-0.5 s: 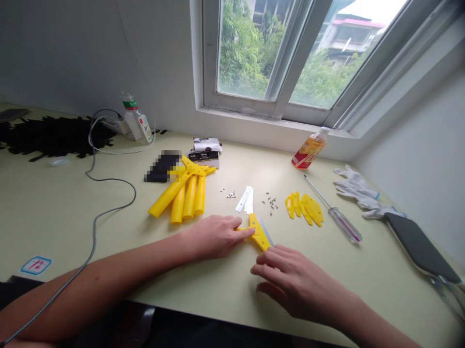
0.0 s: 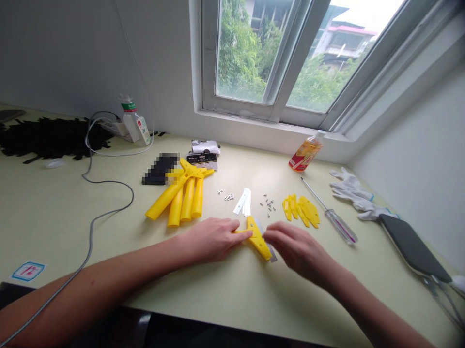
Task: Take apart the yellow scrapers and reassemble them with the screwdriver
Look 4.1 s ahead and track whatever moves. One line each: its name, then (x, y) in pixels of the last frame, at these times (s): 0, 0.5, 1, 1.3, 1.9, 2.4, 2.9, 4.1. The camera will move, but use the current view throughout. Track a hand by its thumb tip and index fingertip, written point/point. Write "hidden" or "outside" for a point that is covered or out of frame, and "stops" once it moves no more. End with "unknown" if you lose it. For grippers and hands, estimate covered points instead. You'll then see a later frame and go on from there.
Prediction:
yellow scraper handle: (241, 234) (243, 234) (243, 233) (243, 235) (240, 226) (184, 180) (182, 183) (182, 202)
yellow scraper cover plate: hidden (268, 245) (268, 245) (268, 245) (268, 245) (268, 245) (265, 250) (298, 211)
left hand: (236, 243)/(251, 236) (234, 240)/(254, 232) (233, 240)/(254, 231) (234, 241)/(253, 234) (233, 233)/(251, 223) (194, 185)/(196, 182) (197, 189)/(193, 187) (252, 311)/(266, 258)
right hand: (271, 241)/(263, 241) (263, 216)/(257, 211) (258, 226)/(254, 216) (258, 221)/(255, 224) (269, 203)/(266, 205) (263, 222)/(260, 224) (270, 277)/(247, 232) (281, 218)/(275, 213)

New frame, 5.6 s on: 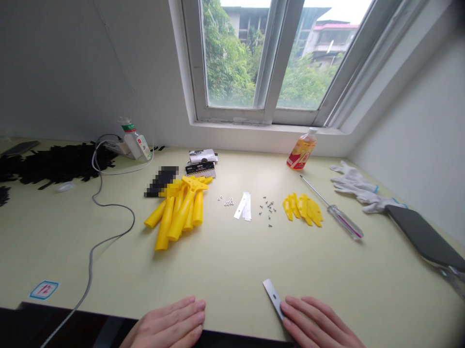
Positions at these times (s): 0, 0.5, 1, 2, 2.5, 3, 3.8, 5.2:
metal scraper blade: (275, 301) (246, 206) stops
right hand: outside/(279, 319) (251, 213)/(246, 207) (248, 220)/(245, 209) (251, 216)/(245, 209) (252, 215)/(246, 210) (253, 214)/(247, 209) (258, 208)/(252, 207) (261, 206)/(254, 203)

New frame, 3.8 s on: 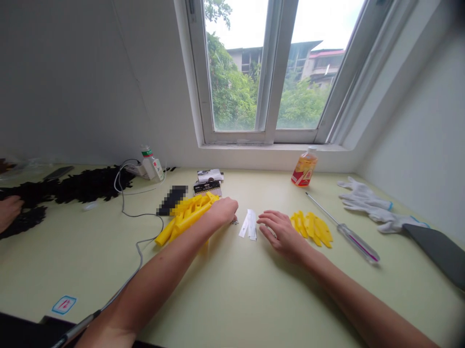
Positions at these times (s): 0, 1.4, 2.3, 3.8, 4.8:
yellow scraper handle: (195, 216) (195, 216) (195, 216) (265, 226) (268, 223)
right hand: (263, 226)/(257, 225) (266, 224)/(259, 221) (267, 243)/(258, 240) (280, 228)/(265, 218) (280, 226)/(267, 217)

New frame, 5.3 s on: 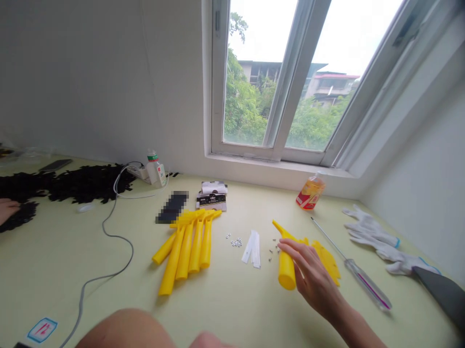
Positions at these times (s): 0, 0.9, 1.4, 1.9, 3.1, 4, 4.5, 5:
yellow scraper handle: (286, 265) (293, 260) (291, 260) (291, 263) (288, 260) (289, 261) (289, 253) (288, 242)
bunch of yellow scraper handles: (188, 246) (188, 246) (188, 246) (188, 246) (200, 212) stops
stack of black-and-white packaging cards: (212, 195) (217, 196) (241, 196) stops
grey cable: (108, 276) (108, 276) (108, 276) (108, 276) (108, 276) (75, 251) (110, 275) (110, 275)

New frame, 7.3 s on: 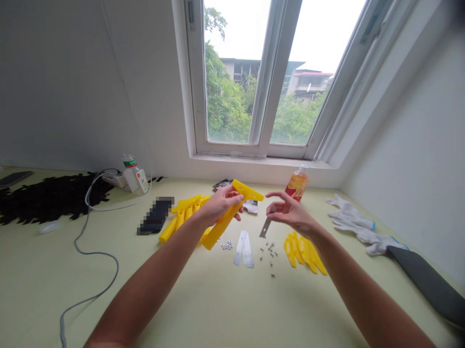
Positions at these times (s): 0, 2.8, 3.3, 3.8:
yellow scraper handle: (225, 217) (240, 249) (236, 246) (231, 238)
metal scraper blade: (267, 224) (261, 219) (260, 217) (251, 205)
left hand: (248, 199)/(248, 196) (267, 219)/(257, 224) (265, 217)/(256, 221) (255, 205)/(247, 209)

